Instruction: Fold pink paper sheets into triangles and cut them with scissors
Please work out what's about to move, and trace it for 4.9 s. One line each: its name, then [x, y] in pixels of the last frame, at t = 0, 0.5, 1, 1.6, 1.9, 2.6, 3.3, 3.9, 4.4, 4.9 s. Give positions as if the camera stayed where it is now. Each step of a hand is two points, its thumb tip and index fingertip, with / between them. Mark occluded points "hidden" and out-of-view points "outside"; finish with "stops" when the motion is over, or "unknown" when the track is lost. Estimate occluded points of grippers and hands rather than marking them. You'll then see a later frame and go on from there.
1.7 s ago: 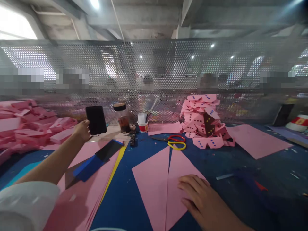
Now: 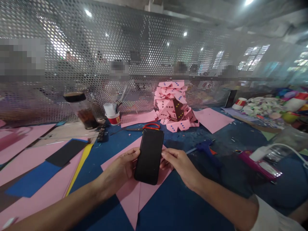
right hand: [160, 151]/[159, 161] [160, 150]/[160, 159] [153, 166]/[154, 154] [157, 158]/[154, 156] [158, 156]/[154, 152] [161, 169]/[148, 166] [161, 171]/[147, 167] [165, 164]/[153, 159] [166, 156]/[162, 149] [162, 160]/[158, 151]

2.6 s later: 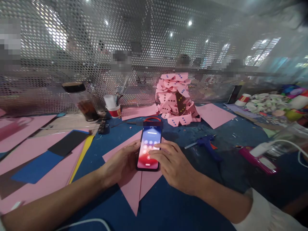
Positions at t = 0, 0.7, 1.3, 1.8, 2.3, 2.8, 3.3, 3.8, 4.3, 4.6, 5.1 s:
left hand: [144, 143]/[154, 141] [143, 143]/[153, 141] [143, 143]/[152, 142] [142, 140]/[151, 138] [141, 140]/[150, 138] [140, 140]/[150, 138] [140, 140]/[150, 138] stops
right hand: [162, 161]/[149, 157] [161, 163]/[148, 159] [166, 157]/[154, 151] [167, 148]/[164, 142] [163, 152]/[159, 144] [162, 153]/[159, 144] [161, 153]/[158, 144] [157, 158]/[157, 141] [164, 160]/[155, 152] [158, 173]/[150, 175] [157, 174]/[148, 174]

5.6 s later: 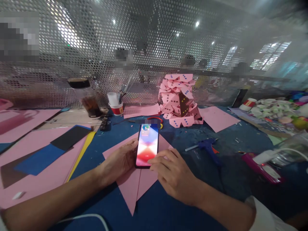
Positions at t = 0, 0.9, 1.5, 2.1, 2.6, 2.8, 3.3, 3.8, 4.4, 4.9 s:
right hand: [158, 169]/[150, 171] [164, 158]/[154, 154] [161, 162]/[151, 158] [152, 167]/[141, 160] [160, 162]/[149, 157] [163, 160]/[152, 156] [166, 158]/[154, 155] [166, 159]/[155, 158] [162, 165]/[156, 170] [162, 165]/[156, 168]

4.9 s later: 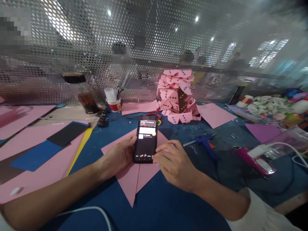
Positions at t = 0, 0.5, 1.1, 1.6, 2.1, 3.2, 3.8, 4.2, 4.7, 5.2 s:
right hand: [161, 160]/[154, 163] [162, 156]/[152, 157] [160, 150]/[149, 145] [163, 152]/[152, 148] [163, 153]/[152, 150] [159, 159]/[148, 158] [162, 155]/[150, 153] [161, 157]/[151, 156] [164, 152]/[152, 145] [163, 155]/[151, 151]

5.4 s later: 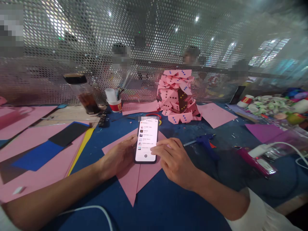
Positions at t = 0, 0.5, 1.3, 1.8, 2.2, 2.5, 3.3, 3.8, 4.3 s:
right hand: [162, 156]/[151, 154] [161, 157]/[150, 156] [164, 152]/[152, 146] [164, 152]/[152, 144] [164, 152]/[152, 144] [164, 152]/[153, 144] [162, 156]/[154, 156] [162, 156]/[155, 158] [162, 154]/[152, 150]

